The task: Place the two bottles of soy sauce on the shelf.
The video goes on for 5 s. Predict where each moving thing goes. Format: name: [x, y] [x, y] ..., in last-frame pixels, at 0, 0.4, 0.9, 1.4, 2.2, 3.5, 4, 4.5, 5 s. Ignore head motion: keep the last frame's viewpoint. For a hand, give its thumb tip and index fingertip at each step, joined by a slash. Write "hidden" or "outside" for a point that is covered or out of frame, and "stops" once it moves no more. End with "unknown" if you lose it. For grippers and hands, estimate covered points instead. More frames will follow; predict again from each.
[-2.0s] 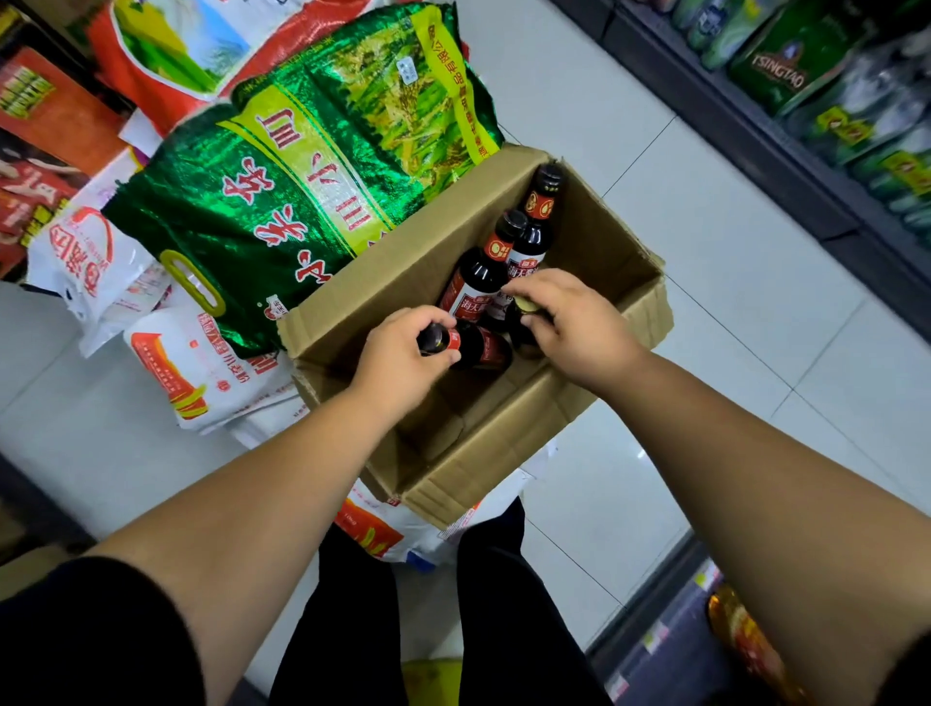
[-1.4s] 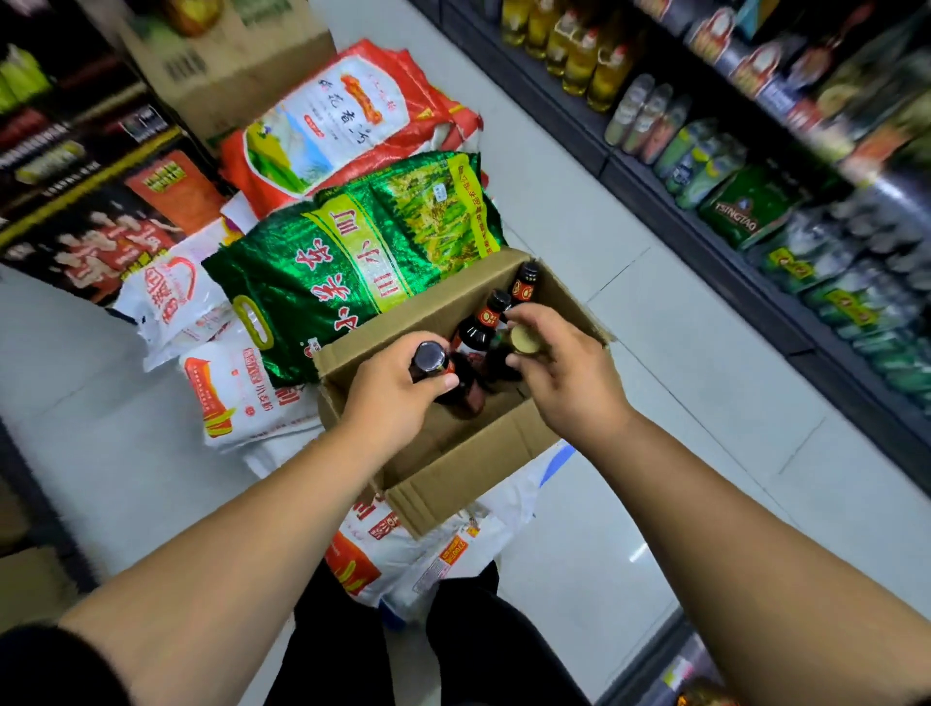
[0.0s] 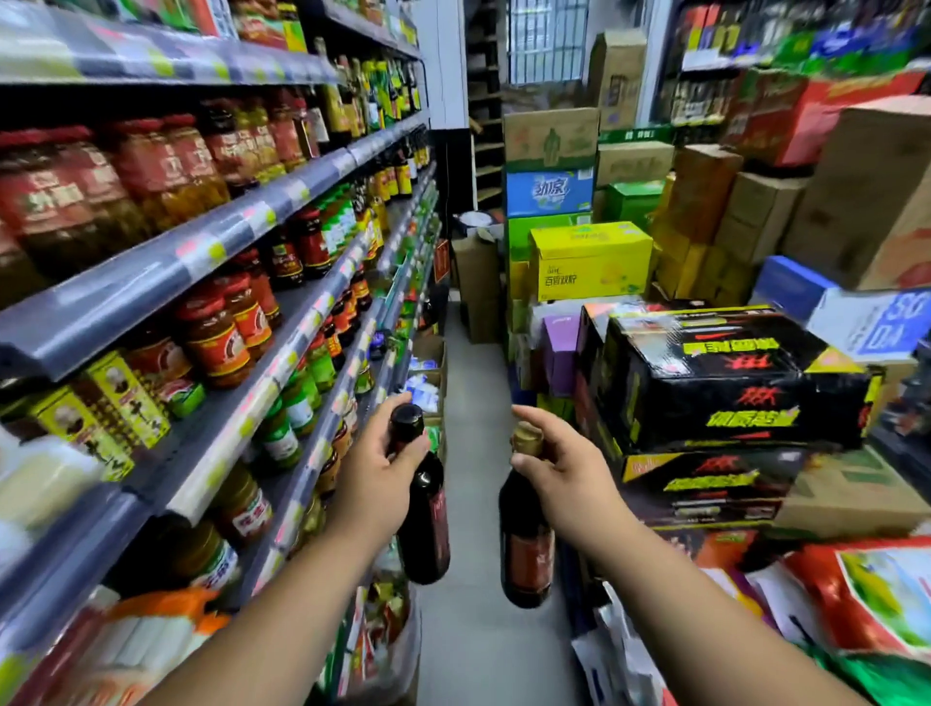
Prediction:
soy sauce bottle with dark red label: [422, 507] [451, 323] [458, 242] [461, 195] [400, 169] [381, 191] [385, 183] [373, 196] [370, 196]
gold-capped bottle with orange label: [525, 524] [506, 317] [490, 234] [493, 193] [419, 155] [393, 179] [390, 179] [388, 181] [382, 187]
left hand: [425, 436]/[419, 394] [451, 284]/[445, 258] [461, 214]/[456, 194] [459, 178]/[459, 161] [402, 161]/[398, 152] [387, 196]/[373, 178] [387, 196]/[377, 170] [387, 206]/[365, 197] [384, 206]/[364, 194]
right hand: [513, 461]/[508, 412] [494, 285]/[490, 251] [487, 212]/[485, 187] [488, 182]/[486, 161] [417, 153]/[418, 132] [389, 189]/[379, 176] [393, 197]/[384, 170] [391, 200]/[385, 172] [390, 205]/[376, 181]

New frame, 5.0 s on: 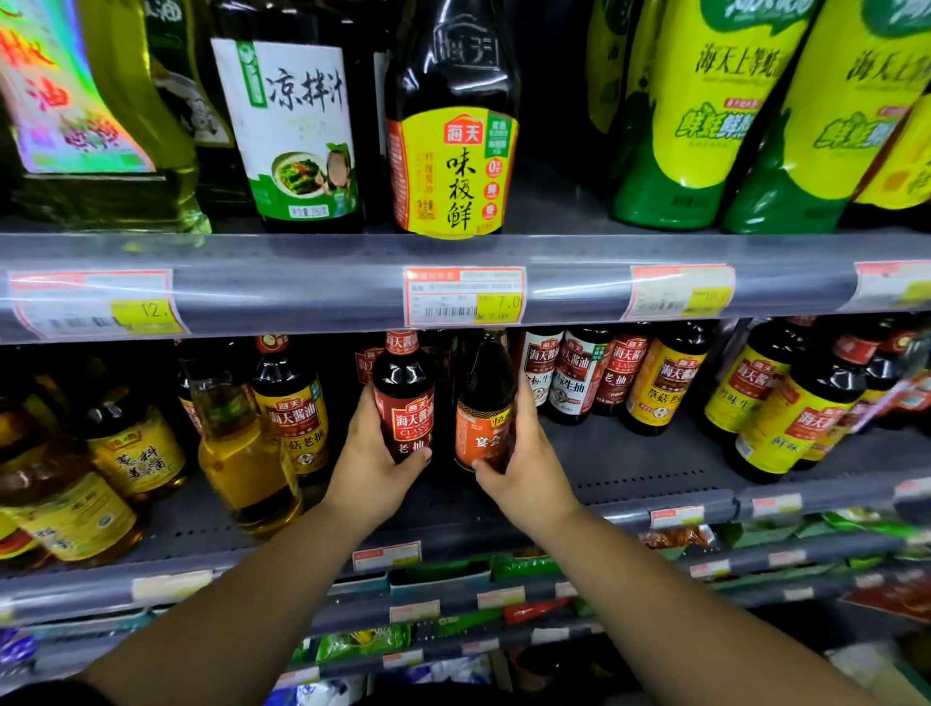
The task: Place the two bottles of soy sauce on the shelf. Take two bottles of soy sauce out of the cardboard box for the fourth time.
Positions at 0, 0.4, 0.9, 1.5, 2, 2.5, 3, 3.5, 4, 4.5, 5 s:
gold-capped bottle with orange label: [484, 403] [459, 397] [448, 389] [446, 392] [446, 392] hidden hidden hidden hidden hidden hidden
left hand: [432, 451]/[394, 377] [403, 442]/[355, 376] [401, 438]/[359, 371] [369, 501]/[365, 456] [45, 658]/[60, 621] outside outside unknown
right hand: [474, 462]/[520, 372] [441, 450]/[480, 391] [437, 435]/[478, 381] [437, 500]/[451, 438] [88, 664]/[99, 593] outside outside unknown

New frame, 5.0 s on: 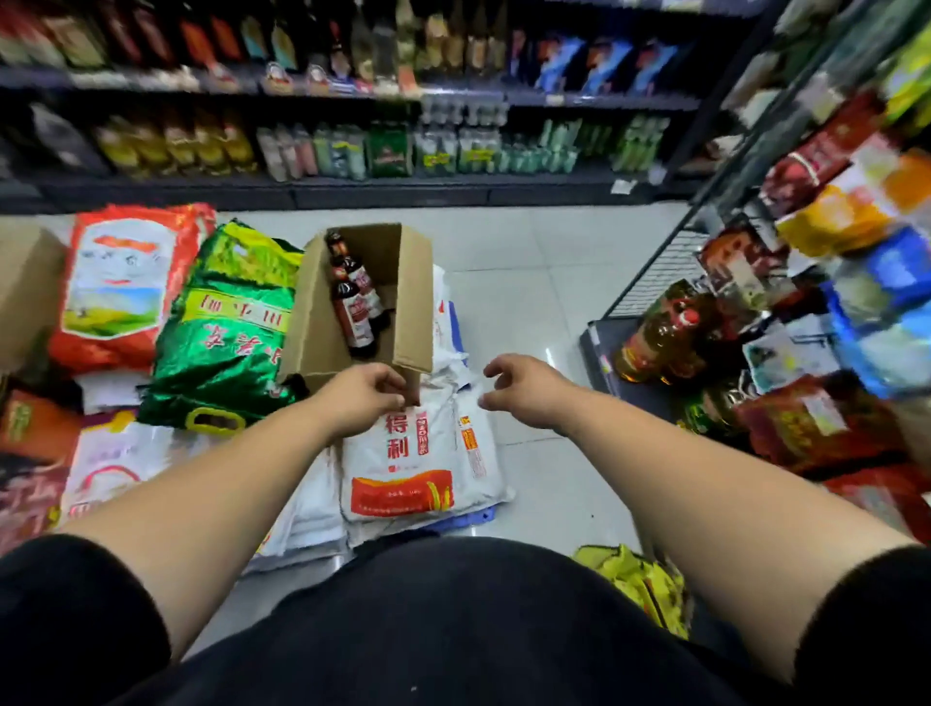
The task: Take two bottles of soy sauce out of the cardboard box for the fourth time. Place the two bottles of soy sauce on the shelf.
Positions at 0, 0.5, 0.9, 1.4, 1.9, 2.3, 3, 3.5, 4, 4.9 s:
soy sauce bottle with white and red label: [352, 313] [352, 313] [352, 313] [351, 303] [350, 313] [350, 316] [292, 211] [125, 451] hidden hidden
soy sauce bottle with white and red label: [359, 282] [359, 282] [359, 282] [357, 279] [354, 286] [359, 292] [337, 175] [204, 337] hidden hidden
left hand: [398, 402]/[404, 391] [314, 347]/[311, 338] [332, 295]/[322, 286] [349, 258]/[328, 250] [336, 275]/[317, 266] [348, 288]/[333, 280] [273, 156]/[243, 123] outside unknown
right hand: [477, 400]/[486, 375] [384, 307]/[392, 289] [373, 249]/[373, 236] [346, 242]/[340, 228] [330, 245]/[323, 231] [349, 261]/[336, 247] [321, 123]/[296, 75] [57, 240]/outside unknown

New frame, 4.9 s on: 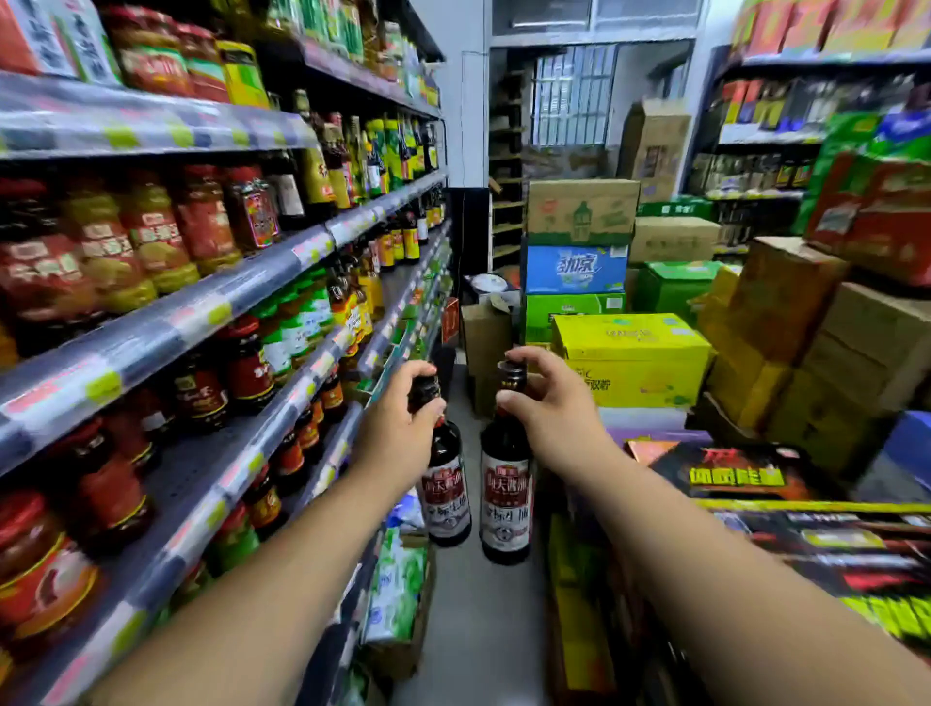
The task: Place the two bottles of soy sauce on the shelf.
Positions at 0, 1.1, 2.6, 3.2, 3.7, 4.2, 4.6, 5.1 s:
soy sauce bottle with white and red label: [441, 469] [445, 259] [414, 231] [411, 234] [401, 240] [391, 250] [381, 254] [375, 257]
soy sauce bottle with white and red label: [506, 473] [472, 266] [413, 237] [413, 237] [406, 243] [397, 248] [387, 252] [380, 255]
left hand: [438, 398]/[438, 373] [439, 244]/[440, 233] [406, 228]/[402, 220] [399, 230]/[396, 220] [396, 238]/[380, 223] [402, 263]/[374, 244] [392, 266]/[370, 256] [384, 270]/[365, 262]
right hand: [497, 397]/[503, 358] [466, 240]/[465, 224] [408, 225]/[408, 213] [409, 224]/[406, 213] [401, 237]/[394, 217] [401, 259]/[398, 230] [396, 264]/[392, 233] [388, 267]/[382, 238]

